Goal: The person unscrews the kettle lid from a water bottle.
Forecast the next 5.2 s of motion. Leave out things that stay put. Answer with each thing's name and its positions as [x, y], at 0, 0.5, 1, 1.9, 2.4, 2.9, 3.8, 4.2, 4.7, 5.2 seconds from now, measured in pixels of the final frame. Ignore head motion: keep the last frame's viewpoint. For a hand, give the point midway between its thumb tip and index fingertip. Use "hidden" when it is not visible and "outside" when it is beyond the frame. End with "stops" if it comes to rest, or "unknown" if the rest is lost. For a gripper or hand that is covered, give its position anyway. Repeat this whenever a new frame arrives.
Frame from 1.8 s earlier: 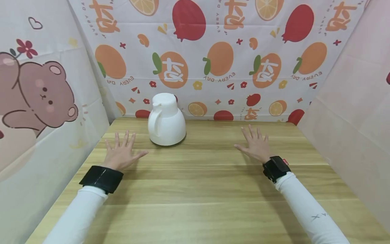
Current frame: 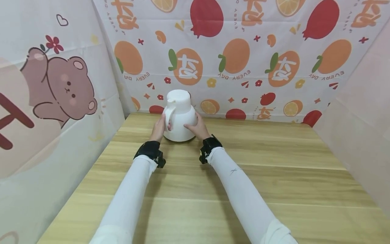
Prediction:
white thermos kettle: [180, 120] [180, 120] [181, 121] [187, 126] [191, 129] [196, 132] [204, 138] [209, 141] [214, 144] [217, 146]
white kettle lid with lever: [178, 96] [179, 95] [180, 97] [186, 101] [191, 104] [197, 107] [206, 112] [211, 115] [217, 117] [221, 119]
left hand: [156, 119] [157, 119] [160, 121] [167, 125] [173, 129] [180, 133] [192, 141] [198, 144] [205, 149] [209, 151]
right hand: [179, 117] [179, 117] [182, 118] [188, 122] [193, 125] [199, 128] [209, 133] [214, 137] [220, 139] [224, 141]

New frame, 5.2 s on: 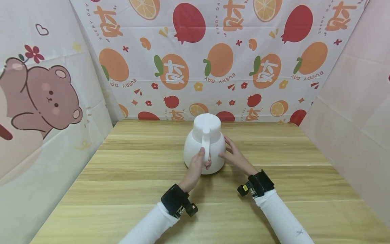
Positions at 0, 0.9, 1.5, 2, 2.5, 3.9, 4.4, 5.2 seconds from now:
white thermos kettle: [205, 149] [209, 153] stops
white kettle lid with lever: [207, 122] [212, 126] stops
left hand: [196, 154] [202, 159] [205, 162] [207, 164] [208, 165] [211, 157] stops
right hand: [211, 144] [216, 148] [218, 150] [219, 151] [219, 151] [192, 130] [192, 133] [193, 135]

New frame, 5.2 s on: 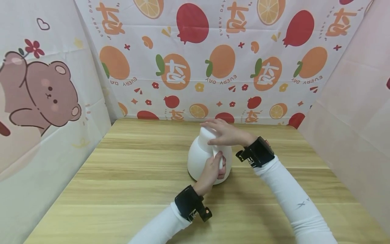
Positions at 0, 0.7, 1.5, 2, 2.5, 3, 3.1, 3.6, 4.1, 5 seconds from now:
right hand: [194, 135] [195, 135] [190, 132] [191, 134] [192, 136] [191, 130] [190, 128] [192, 129] [193, 132] [191, 132]

